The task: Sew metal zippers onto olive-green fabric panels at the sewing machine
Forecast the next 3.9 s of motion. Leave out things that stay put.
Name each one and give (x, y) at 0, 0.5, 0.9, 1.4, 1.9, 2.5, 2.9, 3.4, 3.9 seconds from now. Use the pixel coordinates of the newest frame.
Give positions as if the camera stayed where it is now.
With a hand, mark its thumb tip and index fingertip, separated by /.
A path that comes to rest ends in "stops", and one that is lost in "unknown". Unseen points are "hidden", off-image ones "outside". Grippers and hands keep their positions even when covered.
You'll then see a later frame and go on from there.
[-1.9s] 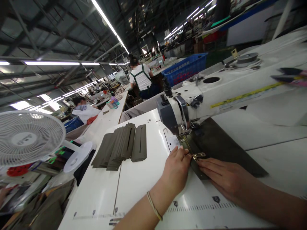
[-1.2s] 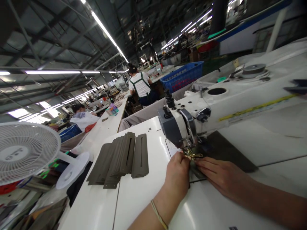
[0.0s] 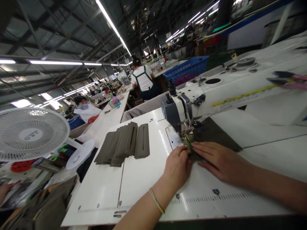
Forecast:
olive fabric panel with zipper and trim: (209, 137) (207, 133) (204, 131) (205, 131) (210, 130) (209, 128) (209, 128) (208, 127) (200, 132)
left hand: (189, 158)/(192, 152) (189, 153)/(193, 151) (186, 149)/(188, 146) (187, 149)/(190, 150) (185, 144)/(187, 146) (184, 144)/(185, 145) stops
right hand: (198, 155)/(191, 147) (198, 152)/(189, 150) (197, 146)/(186, 144) (197, 148)/(190, 145) (195, 141)/(188, 141) (192, 140)/(188, 141) (190, 139)/(188, 141) (190, 140)/(190, 138) (197, 134)/(198, 133)

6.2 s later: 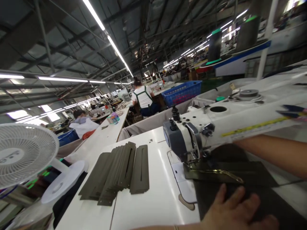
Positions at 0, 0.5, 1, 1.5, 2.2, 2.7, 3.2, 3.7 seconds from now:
olive fabric panel with zipper and trim: (235, 182) (224, 178) (242, 191) (241, 184) (245, 181) (242, 179) (244, 179) (241, 178)
left hand: outside/(274, 219) (281, 227)/(274, 197) (194, 190)/(192, 179) (191, 178)/(195, 178) (189, 173)/(194, 175) (188, 172)/(192, 176) (188, 171)/(192, 176) (184, 170)/(189, 170)

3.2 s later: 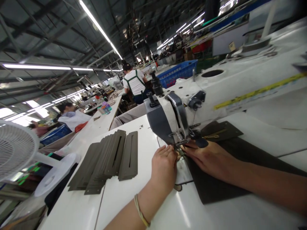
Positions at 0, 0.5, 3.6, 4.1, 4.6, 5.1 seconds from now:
olive slotted zipper trim strip: (129, 155) (129, 155) (143, 176) (145, 180) stops
left hand: (176, 154)/(180, 159) (172, 154)/(177, 153) outside/(161, 214) outside outside/(237, 225) (230, 229)/outside
right hand: (190, 152)/(182, 154) (183, 156)/(182, 144) unknown

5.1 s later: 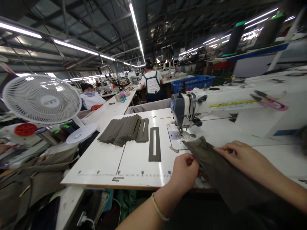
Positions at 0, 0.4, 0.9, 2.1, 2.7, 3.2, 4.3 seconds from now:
olive fabric panel with metal zipper: (228, 174) (223, 166) (215, 165) (214, 162) (213, 159) (212, 159) (209, 161)
olive slotted zipper trim strip: (154, 144) (154, 144) (154, 144) (154, 144) (154, 144) (164, 169) (167, 166)
left hand: (200, 161)/(201, 165) (193, 164)/(198, 169) (185, 159)/(188, 161) (207, 181)/(186, 142) (190, 171)/(179, 138) (162, 204)/(168, 165) (155, 159)/(163, 153)
right hand: (216, 149)/(220, 153) (222, 143)/(226, 147) (220, 141)/(223, 143) (200, 160)/(197, 141) (194, 153)/(185, 141) (192, 154)/(185, 143) (191, 154)/(183, 144)

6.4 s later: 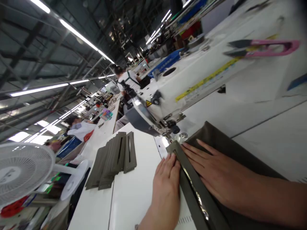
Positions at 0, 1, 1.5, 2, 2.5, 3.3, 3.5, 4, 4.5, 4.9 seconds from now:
olive fabric panel with metal zipper: (223, 176) (202, 151) (202, 150) (202, 152) (207, 152) (207, 151) (208, 151) (207, 150) (201, 141) (197, 134)
olive slotted zipper trim strip: (190, 185) (184, 165) (184, 163) (184, 166) (187, 165) (186, 165) (186, 166) (186, 163) (181, 154) (179, 149)
left hand: (173, 173)/(182, 163) (176, 154)/(178, 149) (174, 153)/(177, 149) (176, 153)/(178, 149) (177, 154)/(178, 149) (173, 152)/(174, 149) (176, 160)/(179, 152) (183, 166)/(183, 159) (177, 155)/(178, 152) (172, 152)/(175, 149)
right hand: (192, 174)/(174, 159) (191, 157)/(171, 147) (195, 160)/(176, 149) (193, 158)/(173, 148) (192, 156)/(172, 145) (204, 190)/(191, 186) (211, 195)/(192, 193) (212, 194)/(196, 192) (203, 175)/(187, 177) (191, 163)/(182, 167)

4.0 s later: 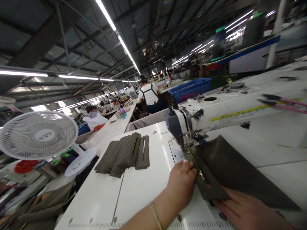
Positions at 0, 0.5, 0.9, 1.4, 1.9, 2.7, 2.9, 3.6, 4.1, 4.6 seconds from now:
olive fabric panel with metal zipper: (225, 169) (220, 160) (217, 153) (215, 153) (214, 152) (214, 153) (217, 153) (218, 152) (217, 151) (217, 149)
olive slotted zipper trim strip: (202, 174) (199, 166) (197, 161) (195, 159) (195, 158) (200, 160) (201, 161) (200, 162) (196, 158) (196, 157)
left hand: (198, 178)/(198, 172) (192, 167)/(194, 164) (187, 163)/(191, 161) (187, 169)/(191, 162) (187, 167)/(191, 162) (193, 170)/(196, 164) (194, 170)/(197, 165) (193, 173)/(197, 161) (193, 172)/(199, 170) (192, 166)/(196, 168)
right hand: (226, 208)/(208, 204) (218, 189)/(200, 188) (209, 175)/(197, 178) (208, 172)/(197, 175) (203, 172)/(196, 171) (199, 152)/(198, 157) (198, 151)/(200, 156) (206, 168)/(197, 164) (206, 175)/(201, 178) (205, 170)/(203, 176)

